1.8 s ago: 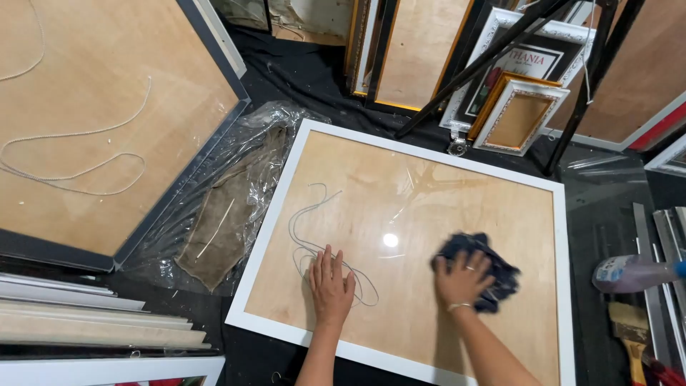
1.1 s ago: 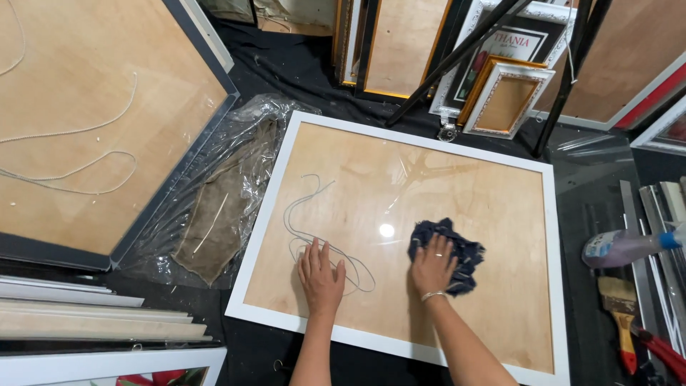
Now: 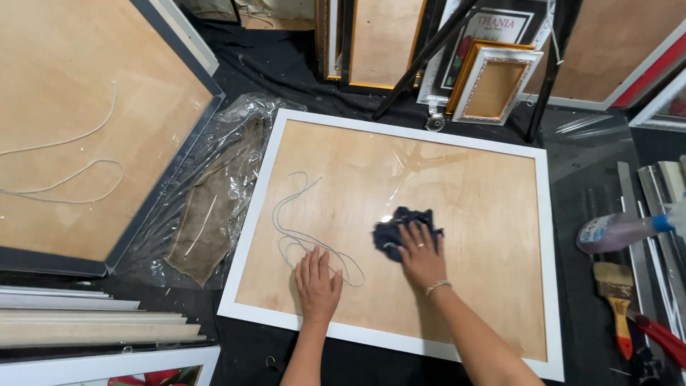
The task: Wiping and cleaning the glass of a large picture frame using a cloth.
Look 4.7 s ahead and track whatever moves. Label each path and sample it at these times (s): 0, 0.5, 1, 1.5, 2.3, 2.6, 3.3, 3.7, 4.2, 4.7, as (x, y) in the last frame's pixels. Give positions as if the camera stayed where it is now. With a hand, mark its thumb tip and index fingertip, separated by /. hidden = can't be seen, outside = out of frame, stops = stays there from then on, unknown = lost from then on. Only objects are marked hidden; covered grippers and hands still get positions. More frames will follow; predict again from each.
dark navy cloth with white stripes: (407, 235) (488, 262) (490, 236) (521, 243) (534, 243) (535, 277) (530, 256) (530, 246) stops
left hand: (338, 270)/(327, 252) (373, 247)/(363, 224) (381, 239)/(381, 220) (384, 236)/(383, 218) (461, 274)/(462, 246) (470, 259)/(468, 231) (469, 260)/(468, 233) (475, 260)/(472, 235) stops
right hand: (399, 248)/(401, 226) (460, 263)/(477, 247) (481, 237)/(485, 219) (518, 242)/(518, 225) (526, 239)/(539, 223) (516, 276)/(537, 256) (514, 254)/(535, 233) (514, 240)/(531, 225) stops

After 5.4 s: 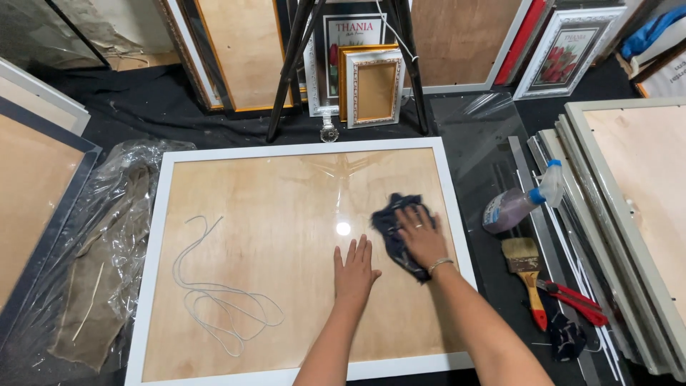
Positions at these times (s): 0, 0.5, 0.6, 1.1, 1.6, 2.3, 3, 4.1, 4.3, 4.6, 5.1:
dark navy cloth with white stripes: (407, 234) (412, 275) (424, 253) (445, 287) (421, 167) (434, 183) (425, 160) (438, 263) (443, 300) (430, 227) (422, 324)
left hand: (380, 270)/(370, 244) (370, 267)/(359, 228) (368, 269)/(357, 231) (367, 265)/(357, 228) (365, 267)/(357, 230) (365, 270)/(356, 232) (364, 271)/(355, 232) (366, 270)/(356, 232) (364, 269)/(356, 231) (362, 271)/(356, 233) (365, 259)/(352, 231)
right hand: (400, 229)/(396, 209) (401, 283)/(412, 247) (415, 244)/(434, 216) (443, 302)/(445, 270) (414, 165)/(425, 147) (430, 192)/(438, 172) (421, 160)/(429, 141) (429, 277)/(438, 249) (443, 311)/(442, 280) (417, 227)/(428, 206) (421, 348)/(403, 322)

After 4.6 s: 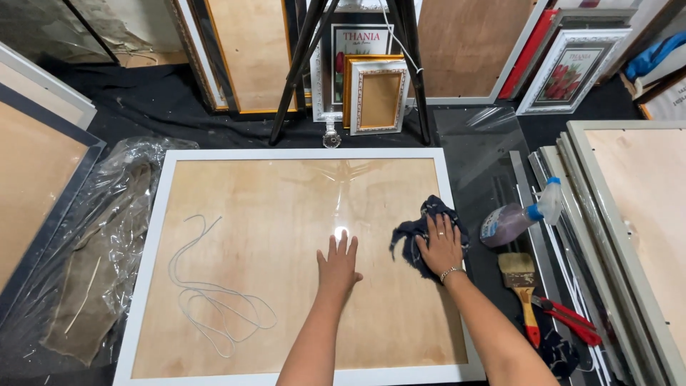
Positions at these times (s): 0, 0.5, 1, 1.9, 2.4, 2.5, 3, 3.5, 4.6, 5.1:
dark navy cloth with white stripes: (429, 237) (416, 334) (359, 312) (440, 279) (241, 358) (288, 367) (289, 370) (393, 353) (318, 310) (315, 318)
left hand: (359, 277)/(355, 239) (362, 266)/(350, 237) (298, 306)/(295, 289) (280, 327)/(265, 305) (232, 334)/(216, 314) (230, 332)/(214, 314) (263, 337)/(249, 314) (275, 335)/(262, 312) (273, 325)/(267, 304) (311, 341)/(305, 308)
right hand: (416, 236)/(427, 215) (414, 358)/(397, 331) (353, 321)/(355, 295) (423, 289)/(440, 281) outside/(220, 377) outside/(271, 375) outside/(252, 377) (380, 363)/(396, 335) (301, 325)/(309, 290) (316, 324)/(314, 297)

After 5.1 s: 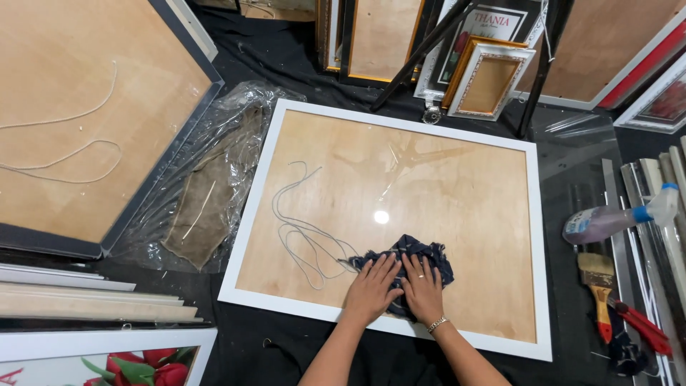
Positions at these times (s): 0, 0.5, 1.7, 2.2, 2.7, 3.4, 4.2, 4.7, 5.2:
dark navy cloth with white stripes: (405, 272) (382, 238) (342, 223) (276, 207) (274, 210) (264, 205) (261, 239) (262, 208) (255, 270)
left hand: (403, 290)/(400, 260) (369, 251)/(369, 227) (370, 227)/(362, 203) (286, 206)/(273, 187) (286, 205)/(270, 185) (274, 201)/(255, 181) (271, 240)/(248, 221) (278, 203)/(251, 184) (271, 277)/(253, 252)
right hand: (402, 278)/(403, 255) (372, 230)/(374, 211) (357, 243)/(350, 238) (376, 254)/(375, 245) (407, 228)/(417, 209) (392, 212)/(414, 193) (320, 216)/(325, 190) stops

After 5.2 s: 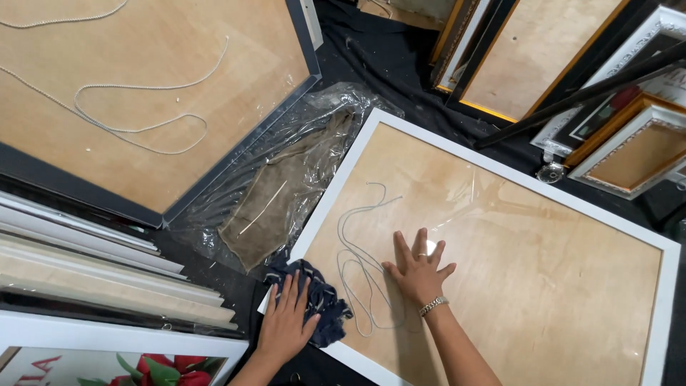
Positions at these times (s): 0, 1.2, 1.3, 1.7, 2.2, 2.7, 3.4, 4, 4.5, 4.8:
dark navy cloth with white stripes: (307, 300) (462, 276) (458, 306) (424, 235) (371, 249) (517, 257) (572, 265) (514, 250) (538, 292) (501, 308)
left hand: (321, 313)/(310, 279) (488, 298)/(493, 265) (478, 326)/(484, 294) (456, 244)/(437, 220) (395, 255)/(374, 234) (540, 277)/(543, 248) (614, 299)/(614, 271) (557, 271)/(542, 249) (562, 318)/(561, 290) (528, 322)/(523, 294)
right hand: (387, 262)/(398, 234) (492, 309)/(505, 287) (499, 308)/(512, 285) (507, 310)/(519, 288) (513, 313)/(524, 289) (516, 320)/(523, 298) (545, 325)/(555, 307) (545, 320)/(558, 298) (597, 372)/(604, 345) (587, 373)/(609, 347)

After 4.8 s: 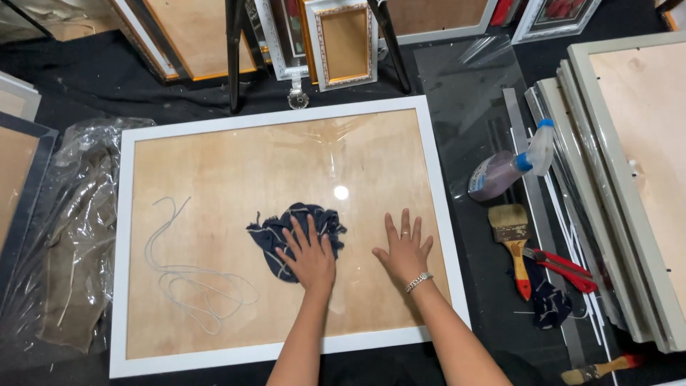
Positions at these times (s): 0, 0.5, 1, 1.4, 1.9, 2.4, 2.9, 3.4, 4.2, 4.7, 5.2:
dark navy cloth with white stripes: (297, 240) (331, 217) (382, 257) (287, 277) (366, 302) (414, 300) (327, 319) (360, 313) (327, 314) (343, 317) (164, 343)
left hand: (324, 236)/(310, 216) (350, 231)/(352, 205) (430, 280)/(425, 245) (319, 274)/(301, 260) (380, 324)/(392, 302) (451, 337)/(455, 312) (352, 353)/(355, 328) (377, 343)/(389, 318) (346, 330)/(348, 300) (375, 334)/(375, 305) (184, 325)/(152, 336)
right hand: (374, 249)/(387, 217) (380, 249)/(394, 219) (393, 229)/(392, 214) (392, 226)/(390, 214) (391, 230)/(391, 218) (384, 238)/(395, 218) (385, 238)/(394, 218) (387, 238)/(395, 220) (378, 243)/(394, 219) (372, 249)/(395, 223) (311, 301)/(325, 266)

